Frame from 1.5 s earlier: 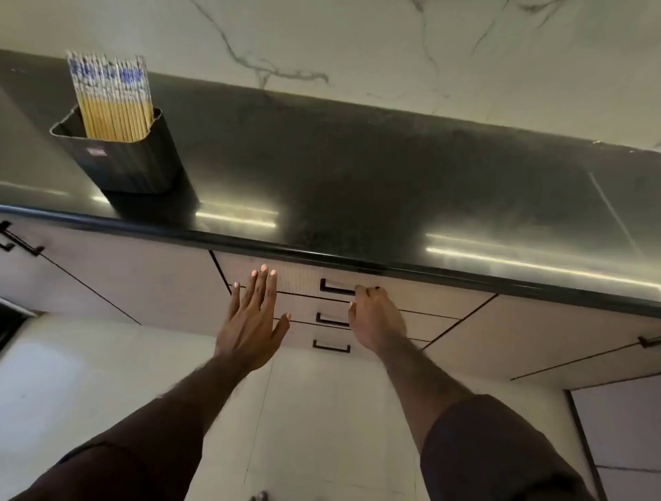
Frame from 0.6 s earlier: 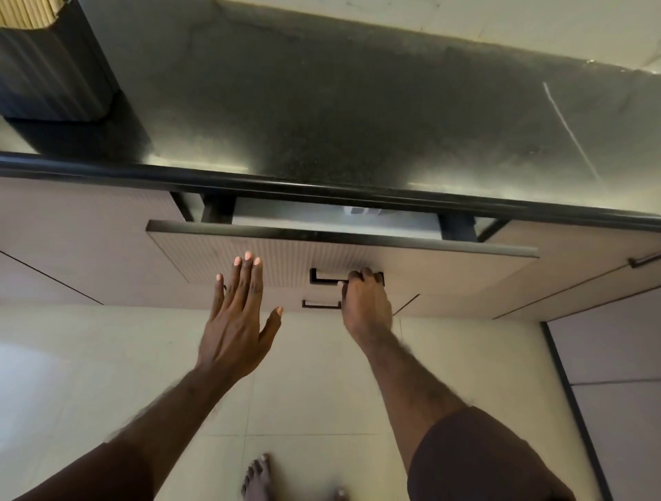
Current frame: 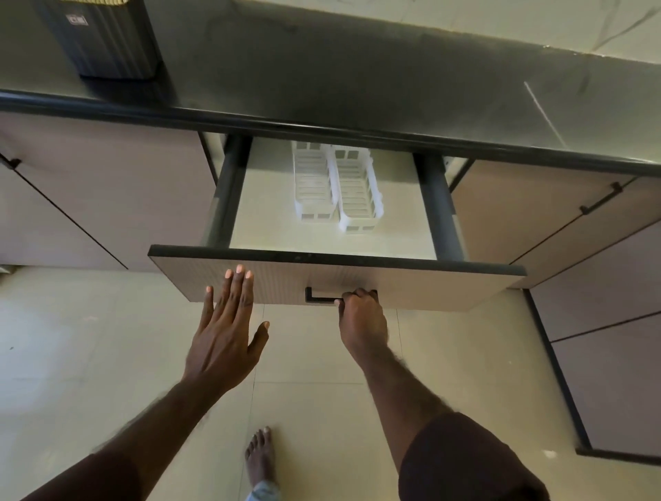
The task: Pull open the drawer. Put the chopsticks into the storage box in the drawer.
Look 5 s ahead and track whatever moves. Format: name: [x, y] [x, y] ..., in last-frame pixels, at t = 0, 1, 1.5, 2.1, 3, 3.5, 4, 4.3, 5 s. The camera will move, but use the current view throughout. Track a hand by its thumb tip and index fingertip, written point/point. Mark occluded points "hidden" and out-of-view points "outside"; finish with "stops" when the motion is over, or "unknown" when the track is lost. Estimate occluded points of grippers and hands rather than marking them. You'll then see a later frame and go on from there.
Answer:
wide drawer with black handle: [336, 222] [360, 241] stops
bunch of blue-patterned wooden chopsticks: outside outside outside outside outside outside outside outside [138, 65]
left hand: [268, 322]/[249, 275] [267, 397]/[252, 329] [88, 217]/[25, 109] outside outside outside outside outside outside
right hand: [336, 306]/[344, 295] [329, 371]/[337, 358] [135, 152]/[163, 129] outside outside outside outside outside [114, 105]/[106, 109]

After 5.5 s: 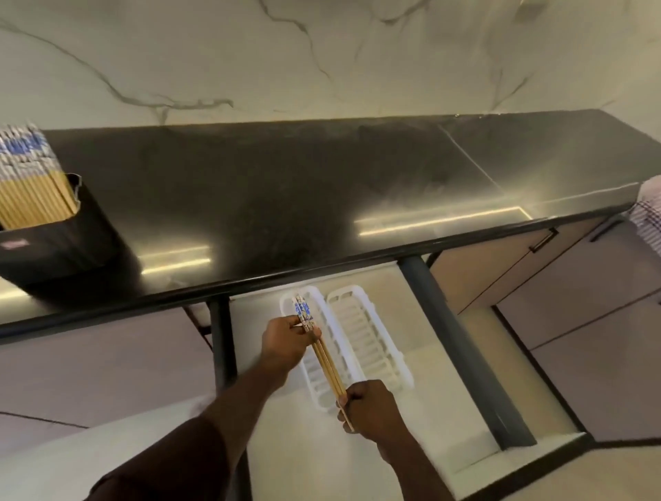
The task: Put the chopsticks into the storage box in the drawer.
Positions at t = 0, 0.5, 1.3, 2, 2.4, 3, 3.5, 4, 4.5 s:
bunch of blue-patterned wooden chopsticks: [323, 359] [312, 356] [307, 365] [309, 356] stops
bunch of blue-patterned wooden chopsticks: [3, 197] [3, 197] [3, 197] [3, 197] [3, 197] [4, 199] outside outside [289, 296]
left hand: [320, 333]/[316, 328] [319, 343]/[308, 315] [327, 350]/[326, 327] [100, 197]/[104, 173] outside outside outside outside [268, 246]/[267, 235]
right hand: [353, 409]/[338, 414] [319, 375]/[329, 374] [330, 364]/[329, 361] [137, 216]/[131, 213] outside outside outside outside [299, 354]/[293, 365]

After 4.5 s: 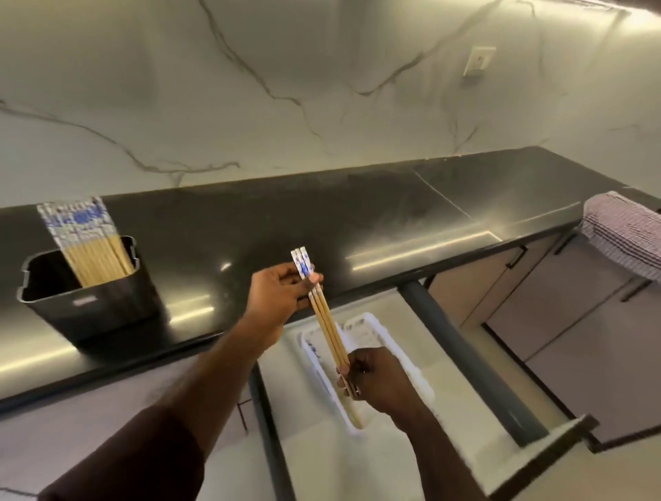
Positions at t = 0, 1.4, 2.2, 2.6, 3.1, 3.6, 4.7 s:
bunch of blue-patterned wooden chopsticks: [326, 322] [339, 390] [343, 384] stops
bunch of blue-patterned wooden chopsticks: [74, 253] [74, 253] [74, 253] [74, 253] [79, 255] [84, 258] [45, 165]
left hand: [316, 279]/[313, 271] [343, 376]/[337, 361] [360, 348]/[355, 335] [301, 267]/[293, 243] [31, 203]/[26, 182] [44, 222]/[44, 210] outside
right hand: [347, 369]/[343, 380] [356, 397]/[361, 392] [367, 356]/[371, 347] [334, 278]/[330, 262] [70, 215]/[70, 196] [59, 256]/[63, 234] [33, 206]/[31, 197]

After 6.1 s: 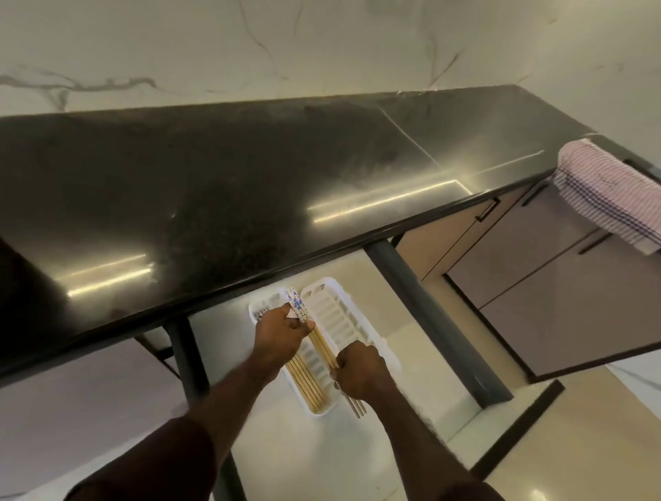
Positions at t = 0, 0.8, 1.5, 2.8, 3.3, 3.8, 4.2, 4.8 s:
bunch of blue-patterned wooden chopsticks: [325, 352] [300, 354] [303, 347] hidden [306, 342] stops
bunch of blue-patterned wooden chopsticks: outside outside outside outside outside outside outside [9, 217]
left hand: [312, 319]/[307, 313] [292, 351]/[289, 316] [294, 353]/[294, 317] outside outside outside outside outside
right hand: [331, 369]/[339, 370] [306, 355]/[309, 352] [305, 367]/[310, 351] outside outside outside outside [47, 292]/[49, 296]

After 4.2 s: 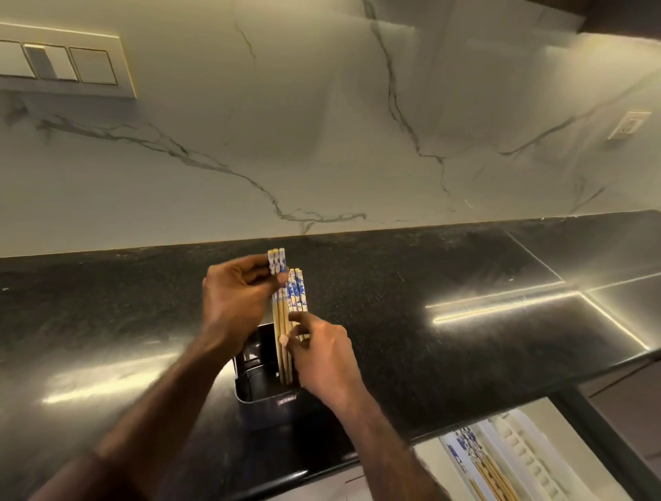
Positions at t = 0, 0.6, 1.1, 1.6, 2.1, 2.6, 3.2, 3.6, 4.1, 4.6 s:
bunch of blue-patterned wooden chopsticks: [281, 315] [583, 446] outside [579, 483] [545, 496] [549, 498] outside stops
left hand: [284, 281]/[282, 257] [572, 358]/[556, 321] outside [563, 452]/[534, 426] [548, 489]/[524, 456] [547, 490]/[530, 481] [622, 465]/[601, 441] outside [376, 359]/[364, 320] [282, 298]/[265, 268]
right hand: [285, 332]/[288, 310] [526, 463]/[516, 463] outside outside outside outside [644, 485]/[630, 461] outside [399, 392]/[391, 366] [297, 341]/[296, 324]

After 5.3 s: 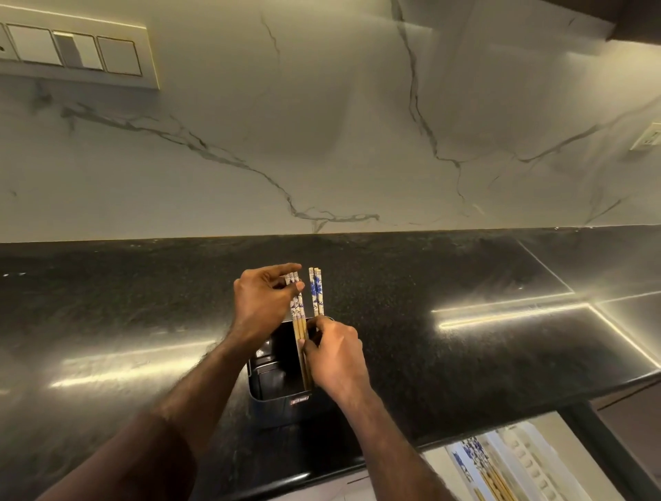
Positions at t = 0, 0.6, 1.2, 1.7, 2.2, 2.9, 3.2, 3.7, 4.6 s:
bunch of blue-patterned wooden chopsticks: [301, 331] [463, 300] outside [585, 499] outside outside outside outside hidden
left hand: [301, 285]/[300, 264] [504, 230]/[503, 189] outside/[629, 395] [571, 461]/[536, 417] [554, 496]/[532, 452] [558, 496]/[540, 468] [608, 483]/[587, 438] [648, 435]/[621, 377] [323, 292]/[301, 262]
right hand: [303, 335]/[304, 321] [457, 340]/[458, 337] outside outside outside outside/[564, 499] [634, 498]/[625, 476] outside [324, 323]/[323, 318]

